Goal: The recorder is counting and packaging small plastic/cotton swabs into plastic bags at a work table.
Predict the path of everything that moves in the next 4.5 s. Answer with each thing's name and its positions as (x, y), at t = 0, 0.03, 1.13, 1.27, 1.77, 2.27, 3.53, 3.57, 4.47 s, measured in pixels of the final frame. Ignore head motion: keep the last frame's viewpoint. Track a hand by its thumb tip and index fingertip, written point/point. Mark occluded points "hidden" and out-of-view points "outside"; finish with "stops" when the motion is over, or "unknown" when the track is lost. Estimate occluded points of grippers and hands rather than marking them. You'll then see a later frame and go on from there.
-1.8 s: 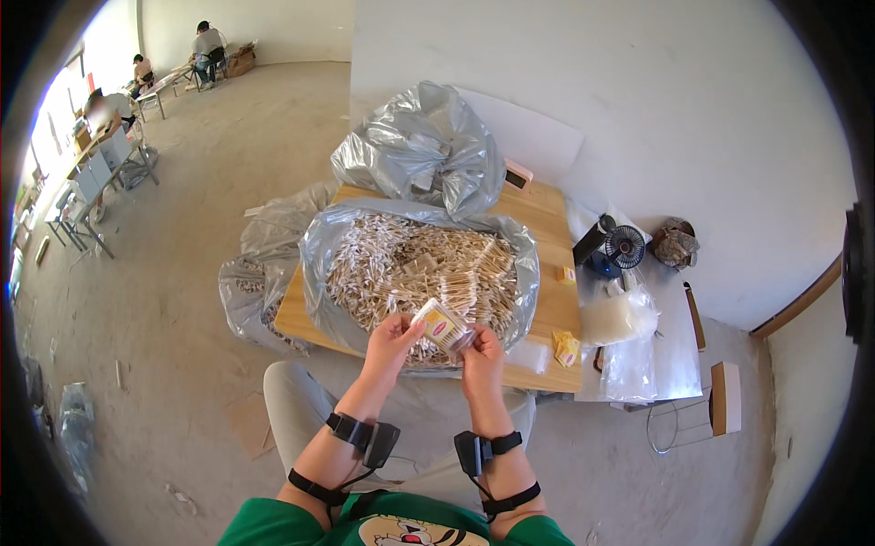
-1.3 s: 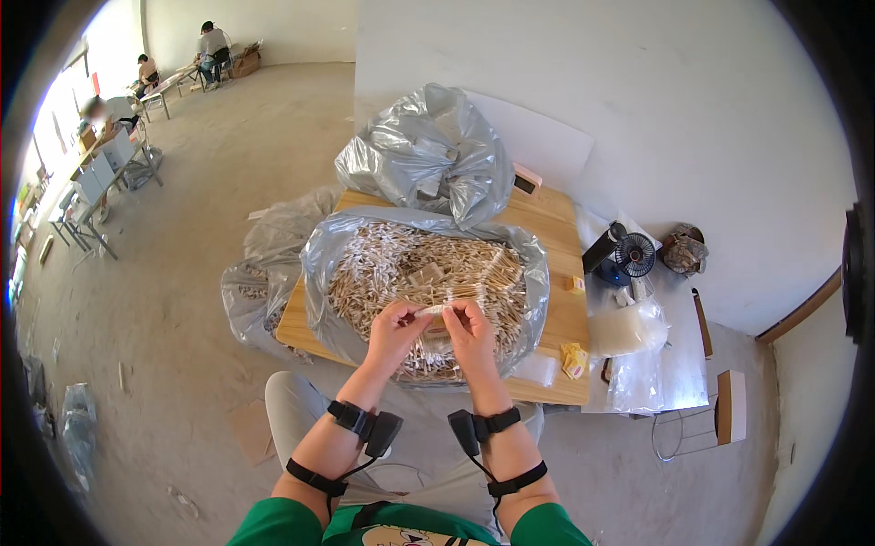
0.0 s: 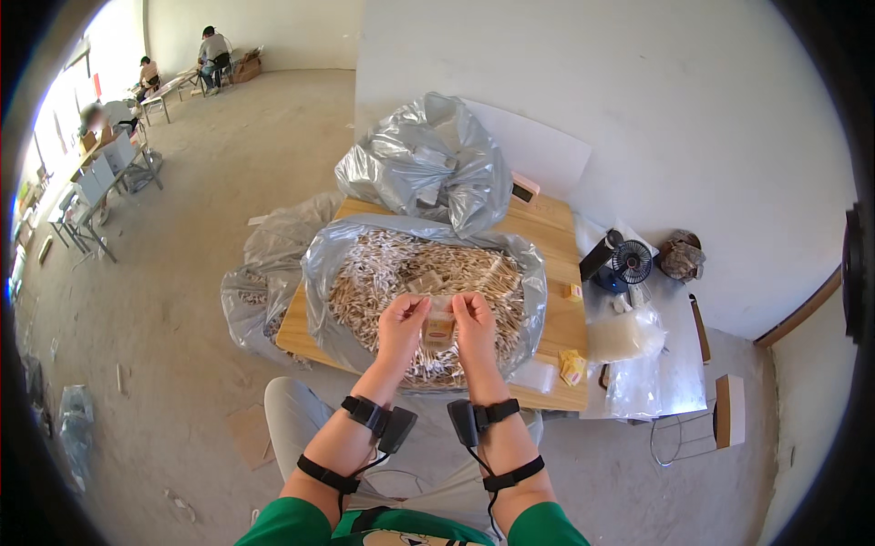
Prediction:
small clear zip bag: (439, 321) (439, 321) (423, 314) (411, 313) (382, 308) (347, 307) (504, 385) (504, 386) (540, 382)
bunch of cotton swabs: (439, 330) (439, 330) (456, 313) (471, 310) (468, 308) (468, 308) (468, 308) (468, 308) hidden
yellow label card: (439, 329) (440, 329) (426, 316) (413, 315) (386, 309) (383, 322) (581, 369) (581, 369) hidden
left hand: (427, 303)/(428, 306) (427, 303)/(429, 306) (398, 296)/(394, 312) (392, 295)/(385, 308) (373, 284)/(363, 291) (336, 288)/(327, 297) (487, 363)/(486, 371) (490, 365)/(489, 373) (460, 319)/(462, 299)
right hand: (460, 294)/(455, 302) (460, 295)/(456, 302) (475, 298)/(474, 309) (487, 295)/(488, 302) (435, 319)/(440, 308) (389, 322)/(394, 312) (557, 373)/(562, 368) (551, 377)/(556, 371) (534, 387)/(545, 376)

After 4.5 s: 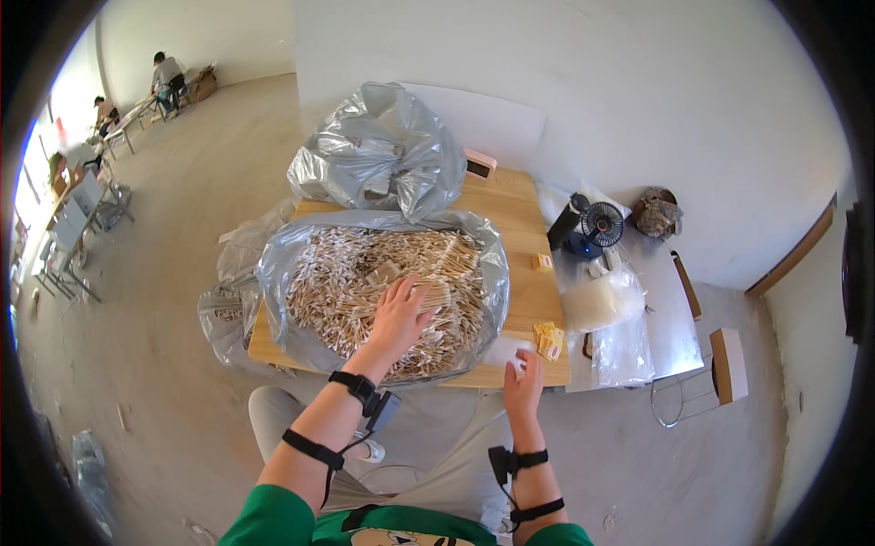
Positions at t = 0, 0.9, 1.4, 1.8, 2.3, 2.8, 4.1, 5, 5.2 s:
small clear zip bag: hidden (362, 249) (418, 358) (415, 370) (415, 382) (424, 373) (390, 323) (392, 334) (389, 325)
bunch of cotton swabs: hidden (363, 249) (420, 359) (417, 369) (421, 368) (426, 368) (396, 327) (399, 336) (400, 325)
left hand: (422, 306)/(421, 285) (366, 258)/(356, 254) (410, 357)/(409, 354) (405, 374)/(406, 384) (418, 380)/(413, 385) (418, 386)/(411, 386) (392, 313)/(385, 313) (381, 313)/(374, 326) (369, 307)/(363, 321)
right hand: (512, 365)/(522, 353) (487, 396)/(486, 392) (435, 349)/(435, 338) (441, 360)/(449, 346) (422, 391)/(422, 377) (442, 382)/(451, 371) (408, 301)/(406, 304) (415, 314)/(413, 324) (418, 302)/(416, 311)

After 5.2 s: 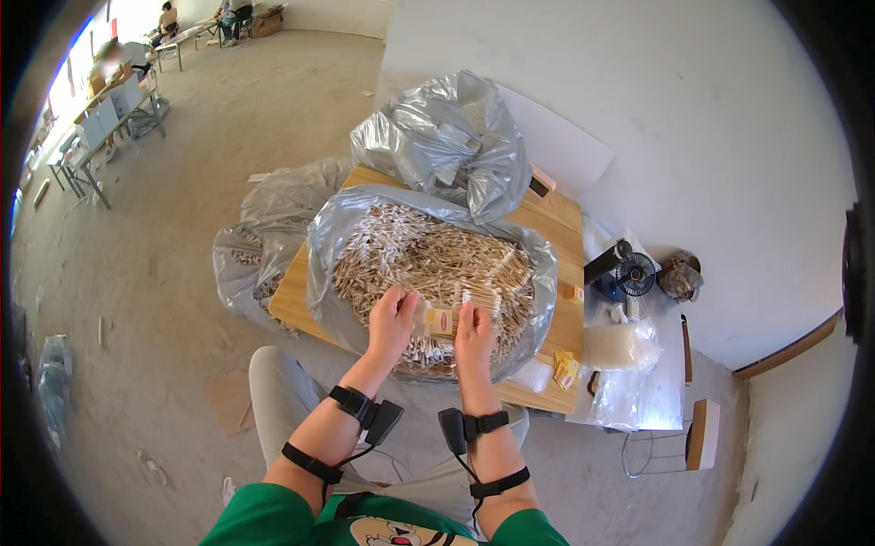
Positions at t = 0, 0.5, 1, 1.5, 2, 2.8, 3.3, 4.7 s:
small clear zip bag: (436, 321) (418, 311) (398, 288) (382, 291) (429, 337) (427, 355) (449, 371) hidden
bunch of cotton swabs: (442, 322) (444, 313) (450, 276) (449, 257) hidden hidden hidden hidden
yellow label card: (439, 321) (422, 311) (404, 289) (382, 295) (424, 338) (560, 371) (566, 372) hidden
left hand: (416, 297)/(406, 309) (389, 288)/(382, 301) (362, 275)/(364, 291) (345, 278)/(348, 294) (436, 305)/(422, 305) (415, 318)/(399, 329) (439, 339)/(425, 348) (440, 355)/(433, 364)
right hand: (466, 304)/(459, 312) (464, 291)/(462, 303) (464, 248)/(469, 263) (470, 243)/(477, 241) (463, 328)/(432, 326) (555, 373)/(557, 372) (571, 375)/(572, 369) (535, 372)/(550, 363)

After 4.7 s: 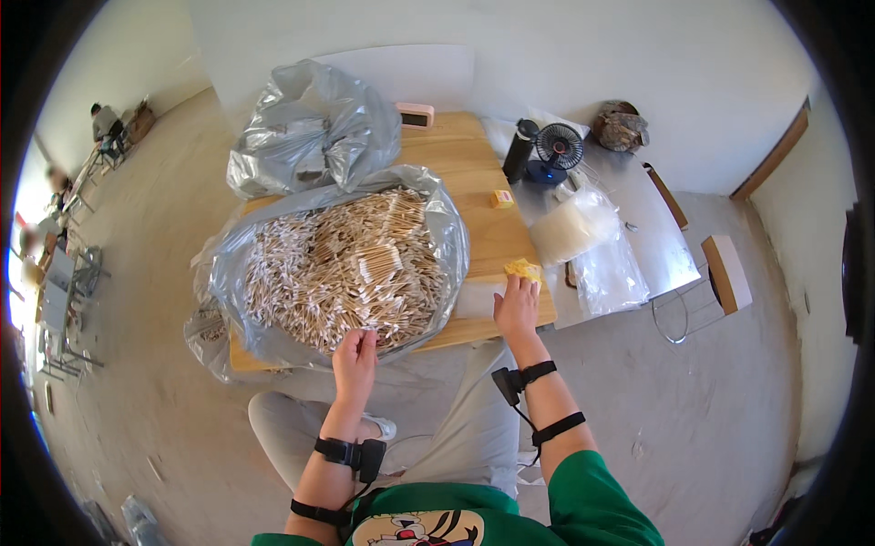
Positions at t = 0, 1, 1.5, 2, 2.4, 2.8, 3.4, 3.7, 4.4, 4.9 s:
left hand: (374, 331)/(375, 342) (361, 263)/(359, 246) (334, 280)/(331, 247) (331, 293)/(338, 257) (343, 293)/(346, 259) (344, 270)/(352, 245) (401, 260)/(396, 229) (401, 260)/(393, 227) (373, 249)/(363, 218) (351, 252)/(338, 229)
right hand: (498, 297)/(510, 280) (460, 307)/(466, 281) stops

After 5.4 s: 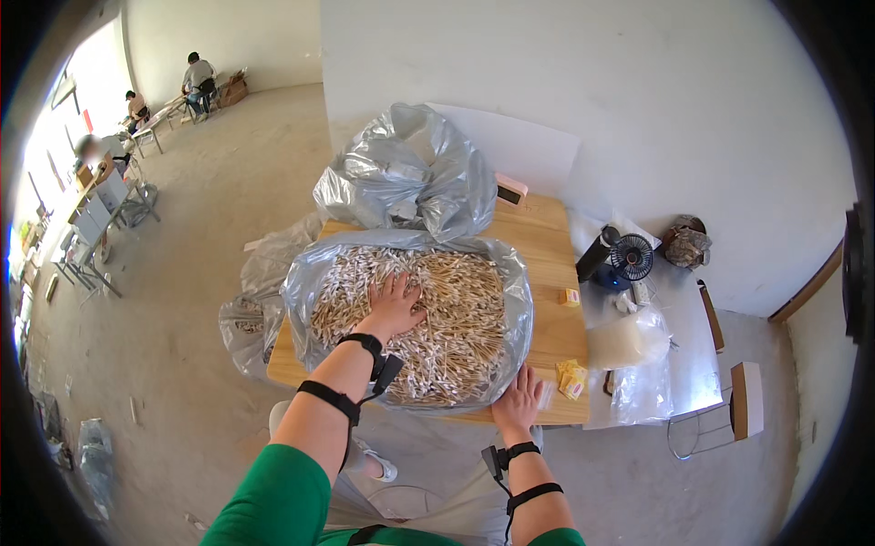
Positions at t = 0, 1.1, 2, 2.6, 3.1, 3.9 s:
large clear bag of swab packets: hidden hidden hidden hidden (374, 159) (364, 175)
left hand: (423, 315)/(418, 290) (398, 315)/(389, 287) (402, 253)/(400, 248) (351, 174)/(346, 174) (360, 189)/(368, 173) (358, 190)/(352, 204)
right hand: (500, 385)/(515, 366) (471, 339)/(471, 318) (432, 304)/(442, 281) stops

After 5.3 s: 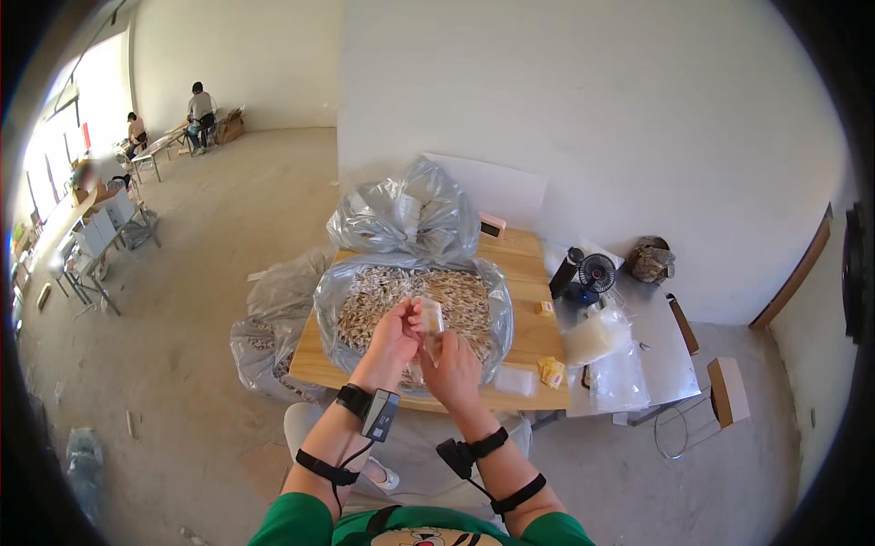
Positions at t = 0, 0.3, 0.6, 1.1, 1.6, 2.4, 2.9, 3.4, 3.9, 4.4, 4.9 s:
large clear bag of swab packets: (429, 328) (432, 326) (415, 312) (414, 316) (418, 317) (416, 322) (419, 314) (429, 283) (441, 278) (429, 284) (430, 278)
left hand: (405, 296)/(415, 300) (410, 294)/(421, 298) (428, 310)/(418, 328) (413, 316)/(417, 327) (423, 318)/(421, 329) (405, 312)/(403, 322) (386, 295)/(385, 302) (371, 260)/(377, 263) (380, 273)/(380, 274) (431, 249)/(429, 244) (431, 233)/(422, 235)
right hand: (424, 350)/(436, 346) (425, 349)/(434, 346) (435, 332)/(436, 330) (425, 333)/(431, 325) (437, 324)/(437, 316) (446, 304)/(456, 295) (455, 287)/(459, 291) (481, 302)/(460, 307) (463, 273)/(479, 249) (440, 288)/(453, 253) (465, 282)/(474, 278)

